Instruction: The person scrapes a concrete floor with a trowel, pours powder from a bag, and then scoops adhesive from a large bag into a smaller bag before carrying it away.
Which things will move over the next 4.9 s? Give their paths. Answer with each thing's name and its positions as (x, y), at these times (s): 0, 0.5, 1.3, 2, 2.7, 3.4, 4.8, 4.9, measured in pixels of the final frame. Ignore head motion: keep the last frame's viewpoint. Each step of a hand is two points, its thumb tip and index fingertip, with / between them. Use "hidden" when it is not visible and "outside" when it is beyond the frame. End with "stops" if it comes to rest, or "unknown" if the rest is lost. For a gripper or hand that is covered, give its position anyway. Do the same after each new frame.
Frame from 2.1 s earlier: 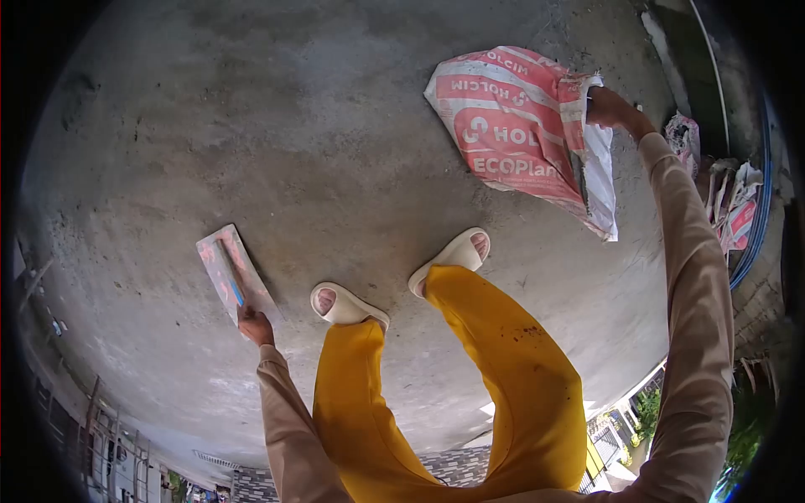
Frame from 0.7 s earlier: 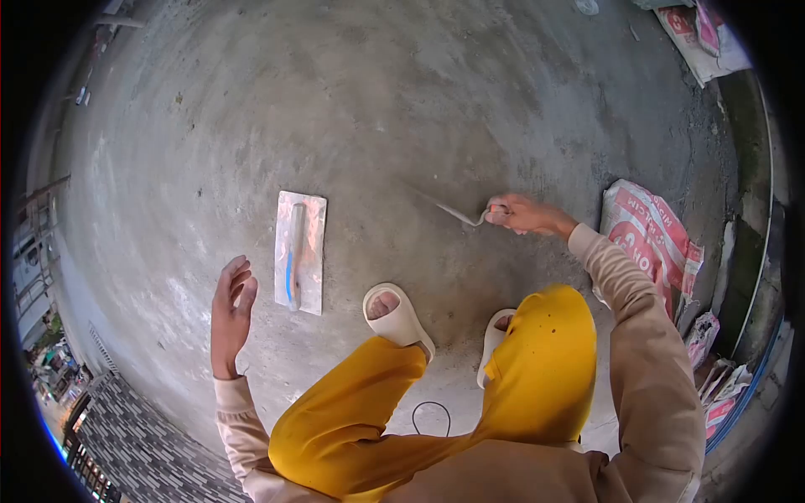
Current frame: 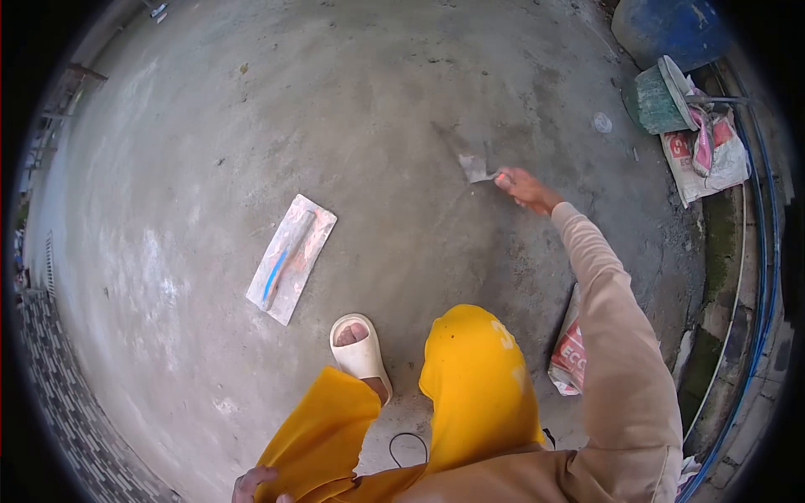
pointed trowel with orange handle: (478, 171) (427, 211) (438, 146) (447, 214) (357, 244) (452, 151) (581, 225) (582, 223)
rectangular finishing trowel with blue handle: (292, 258) (292, 258) (244, 331) (266, 323) (277, 309) (281, 308) (300, 278) (303, 279)
left hand: (284, 497)/(266, 476) (252, 354)/(242, 337) (241, 349)/(226, 340) (258, 336)/(252, 325) (275, 315)/(264, 307) (280, 311)/(268, 307) (300, 286)/(287, 283) (301, 287)/(287, 285)
right hand: (498, 180)/(498, 180) (454, 211)/(456, 217) (462, 160)/(469, 164) (473, 220)/(476, 219) (376, 225)/(383, 222) (476, 163)/(483, 164) (585, 232)/(591, 229) (584, 233)/(590, 229)

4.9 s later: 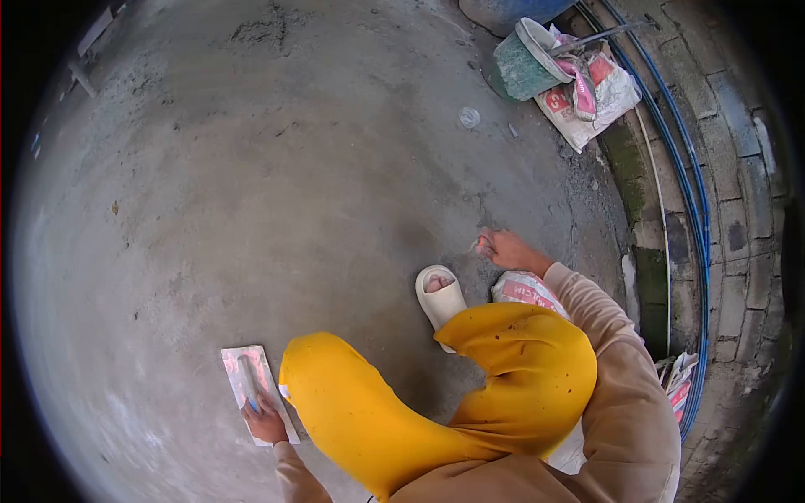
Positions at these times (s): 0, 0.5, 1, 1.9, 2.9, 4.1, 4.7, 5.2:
pointed trowel with orange handle: (475, 243) (475, 140) (457, 227) (417, 116) (315, 122) (277, 103) (283, 177) (409, 129)
left hand: (260, 399)/(248, 402) (203, 378)/(190, 368) (247, 388)/(227, 376) (239, 391)/(222, 384) (241, 409)/(220, 401) (252, 471)/(229, 467) (217, 454)/(207, 450) (197, 365)/(189, 359)
right hand: (481, 252)/(486, 243) (478, 146)/(476, 152) (475, 219)/(478, 212) (437, 108)/(441, 102) (331, 112)/(338, 113) (283, 100)/(298, 98) (298, 164)/(313, 161) (423, 136)/(434, 134)

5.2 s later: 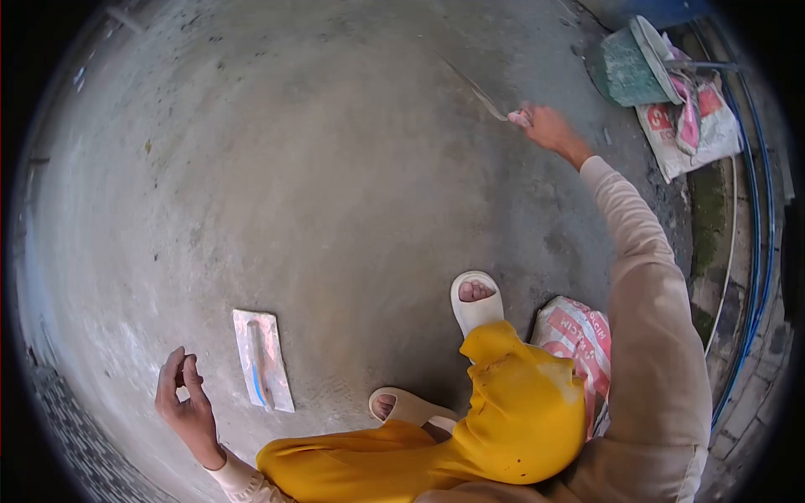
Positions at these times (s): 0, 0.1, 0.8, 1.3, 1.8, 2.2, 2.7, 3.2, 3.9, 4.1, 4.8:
pointed trowel with orange handle: (493, 108) (539, 154) (581, 215) stops
red and white Holcim cement bag: (576, 346) (576, 346) (593, 386) (597, 382) (588, 374) (597, 371) (626, 401) (469, 454) (445, 368) (461, 333) (417, 477)
left hand: (185, 361)/(178, 352) (207, 338)/(205, 327) (626, 402)/(635, 401) (587, 466)/(598, 448) (591, 416)/(600, 411) (608, 444)/(622, 431) (653, 471)/(676, 448) (436, 370)/(423, 343) (445, 317)/(432, 295) (436, 333)/(418, 313) (419, 362)/(413, 345)
right hand: (508, 121)/(522, 122) (552, 158)/(562, 162) (608, 411)/(625, 409) (572, 443)/(566, 446) (560, 406)/(544, 407) (559, 410)/(553, 400) (619, 410)/(617, 399) (614, 327)/(607, 311) (559, 307)/(558, 249) (549, 258)/(518, 227) (589, 309)/(610, 259)

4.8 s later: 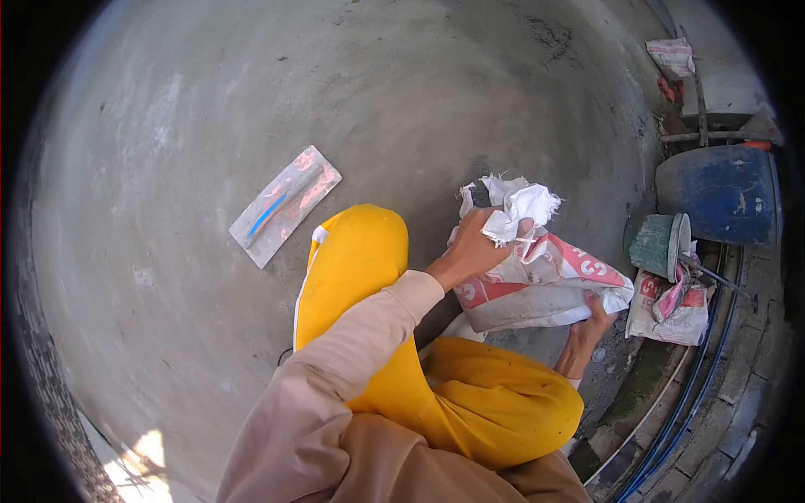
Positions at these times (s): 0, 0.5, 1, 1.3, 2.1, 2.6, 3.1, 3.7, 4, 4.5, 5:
red and white Holcim cement bag: (535, 264) (552, 253) (549, 241) (555, 236) (561, 228) (575, 221) (590, 219) (593, 221) stops
left hand: (527, 229)/(511, 230) (536, 207)/(515, 185) (466, 236)/(491, 235) (481, 219)/(501, 218) (481, 211)/(505, 211) (513, 204)/(530, 207) (513, 206)/(539, 206) (530, 218)/(544, 221) (535, 223)/(548, 223) (538, 223)/(547, 225) (543, 235)/(553, 232)
right hand: (589, 292)/(608, 275) (656, 292)/(676, 263) (663, 306)/(684, 270) (674, 305)/(696, 276) (679, 309)/(705, 286) (703, 299)/(724, 277) (719, 308)/(735, 290) (721, 308)/(735, 292) (722, 306)/(738, 288) (716, 300)/(733, 284) (716, 308)/(733, 296)

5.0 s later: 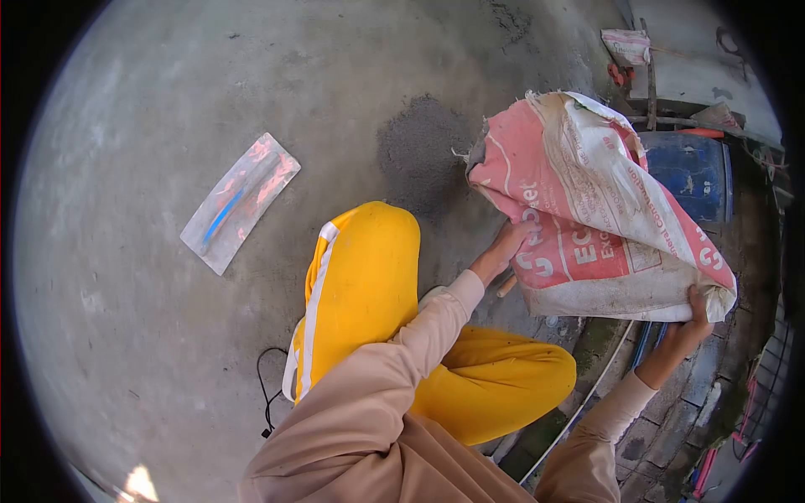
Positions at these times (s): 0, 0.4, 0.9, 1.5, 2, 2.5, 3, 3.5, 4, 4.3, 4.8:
red and white Holcim cement bag: (591, 211) (590, 212) (590, 214) (567, 239) (519, 292) (504, 299) (488, 325) (471, 326) (474, 328) (479, 324) (500, 380)
left hand: (536, 224)/(542, 220) (537, 218)/(543, 213) (534, 229)/(535, 218) (596, 147)/(572, 147) (602, 292)/(606, 282) (566, 365)/(574, 362) (483, 157)/(481, 148) (485, 136)/(484, 131) (492, 169)/(485, 158) (517, 242)/(496, 232) (558, 308)/(546, 305)
right hand: (695, 289)/(706, 278) (696, 293)/(706, 282) (694, 295)/(705, 286) (653, 317)/(669, 307) (543, 358)/(549, 352) (567, 338)/(556, 342) (560, 371)/(562, 364) (551, 378)/(556, 376) (552, 376)/(555, 375) (550, 374)/(553, 374) (556, 434)/(555, 431)

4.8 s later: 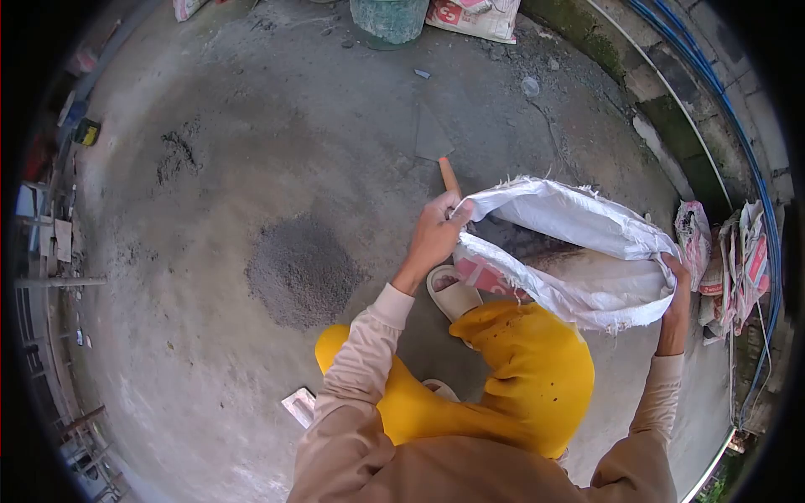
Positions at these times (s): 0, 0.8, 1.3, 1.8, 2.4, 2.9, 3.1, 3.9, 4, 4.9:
pointed trowel with orange handle: (441, 156) (441, 156) (441, 156) (441, 156) (441, 156) (441, 156) (441, 156) (428, 95) (428, 73) outside
red and white Holcim cement bag: (563, 251) (542, 230) (609, 239) (675, 202) (671, 178) (667, 179) (667, 179) (667, 179) (667, 179) hidden
left hand: (471, 203)/(461, 220) (572, 201)/(568, 201) (305, 396)/(308, 395) (581, 422)/(543, 434) (693, 350)/(648, 385) (674, 323)/(635, 333) (639, 321)/(589, 328) (519, 266)/(476, 299) (482, 274)/(470, 302) (130, 56)/(130, 60)
right hand: (666, 255)/(662, 247) (559, 252)/(564, 234) (673, 213)/(666, 201) (709, 172)/(708, 176) (679, 162)/(681, 158) (562, 168)/(562, 174) (471, 193)/(479, 200) (431, 109)/(438, 96) (429, 81)/(437, 71) outside

